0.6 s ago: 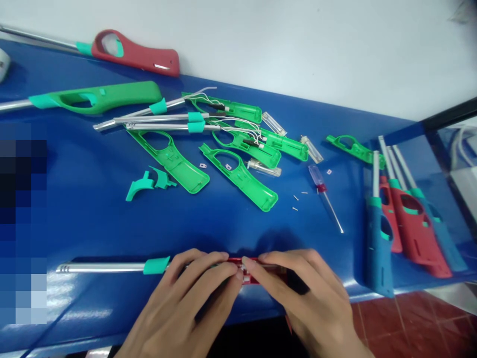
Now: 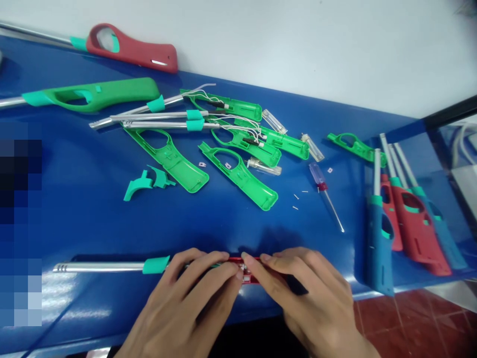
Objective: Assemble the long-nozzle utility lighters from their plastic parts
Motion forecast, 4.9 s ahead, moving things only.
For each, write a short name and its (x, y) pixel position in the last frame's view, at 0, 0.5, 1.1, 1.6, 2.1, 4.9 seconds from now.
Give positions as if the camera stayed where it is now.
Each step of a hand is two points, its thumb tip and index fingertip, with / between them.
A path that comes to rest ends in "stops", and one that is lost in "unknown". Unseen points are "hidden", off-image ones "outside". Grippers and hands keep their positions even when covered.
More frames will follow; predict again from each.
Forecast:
red lighter body with metal nozzle: (224, 268) (224, 271) (227, 274) (222, 280) (220, 281) (215, 259)
left hand: (210, 310)/(243, 282) (202, 299)/(240, 279) (222, 265)/(246, 270) (210, 288)/(238, 276) (214, 326)/(237, 294) (144, 235)/(161, 213)
right hand: (276, 272)/(248, 261) (287, 278)/(256, 261) (280, 289)/(257, 273) (270, 284)/(258, 279) (268, 278)/(251, 271) unknown

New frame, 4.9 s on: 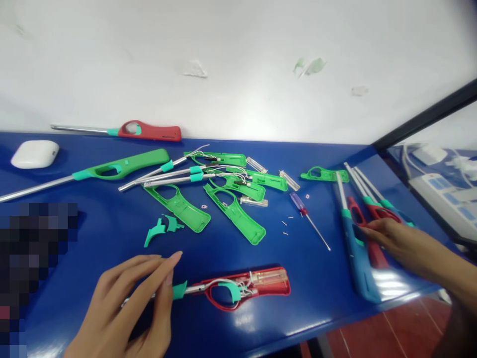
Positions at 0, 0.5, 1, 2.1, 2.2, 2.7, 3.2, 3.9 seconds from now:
red lighter cover shell: hidden (379, 263) (306, 293) (244, 284) stops
left hand: (164, 275)/(181, 253) (162, 277)/(176, 253) (189, 307)/(203, 275) (168, 307)/(207, 278) (167, 306)/(205, 276) (167, 305)/(207, 278) (188, 297)/(191, 258) (188, 304)/(192, 276)

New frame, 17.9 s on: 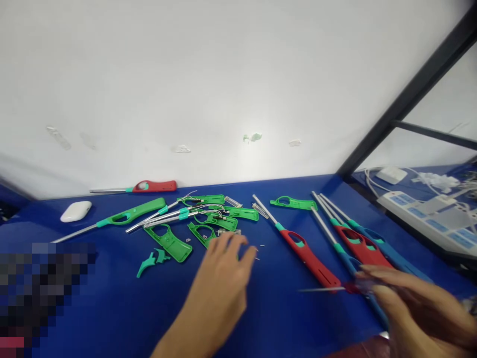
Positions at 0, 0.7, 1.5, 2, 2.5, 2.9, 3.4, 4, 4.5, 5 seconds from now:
screwdriver with purple and red handle: (354, 288) (300, 273) stops
green lighter body with metal nozzle: (216, 220) (216, 220) (229, 227) (230, 259) (215, 338) (214, 333) (210, 329) (212, 330) (211, 331) (205, 325)
left hand: (235, 267)/(255, 250) (178, 299)/(197, 279) (158, 277)/(176, 254) (172, 268)/(196, 249) outside/(179, 319) outside/(171, 325) outside/(165, 323) (172, 325)/(172, 331) (172, 324)/(173, 334) (172, 326)/(183, 315)
right hand: (370, 290)/(382, 281) (235, 280)/(232, 259) (248, 234)/(248, 223) (262, 264)/(258, 255) (258, 333)/(245, 315) (261, 338)/(246, 314) (257, 332)/(245, 314) (255, 331)/(243, 316) (248, 328)/(238, 307) (220, 303)/(217, 313)

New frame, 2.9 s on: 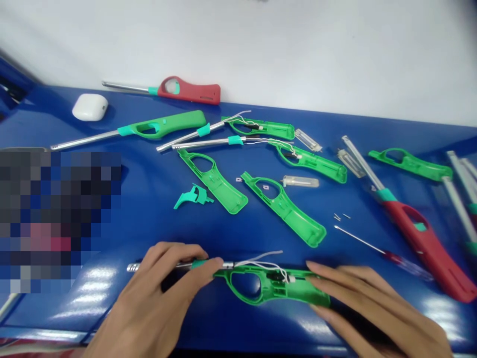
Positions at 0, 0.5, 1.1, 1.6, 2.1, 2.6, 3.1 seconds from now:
teal plastic trigger: (185, 198) (185, 198) (185, 198) (185, 198) (185, 198) (185, 198) (217, 276)
left hand: (179, 288)/(215, 265) (164, 297)/(215, 272) (220, 272)/(220, 278) (220, 270)/(222, 280) (221, 273)/(234, 266) (197, 234)/(197, 206) (175, 285)/(203, 262)
right hand: (324, 309)/(313, 284) (322, 304)/(311, 283) (322, 304)/(308, 284) (323, 308)/(311, 280) (307, 285)/(285, 282) (287, 287)/(282, 286) (287, 287)/(284, 288)

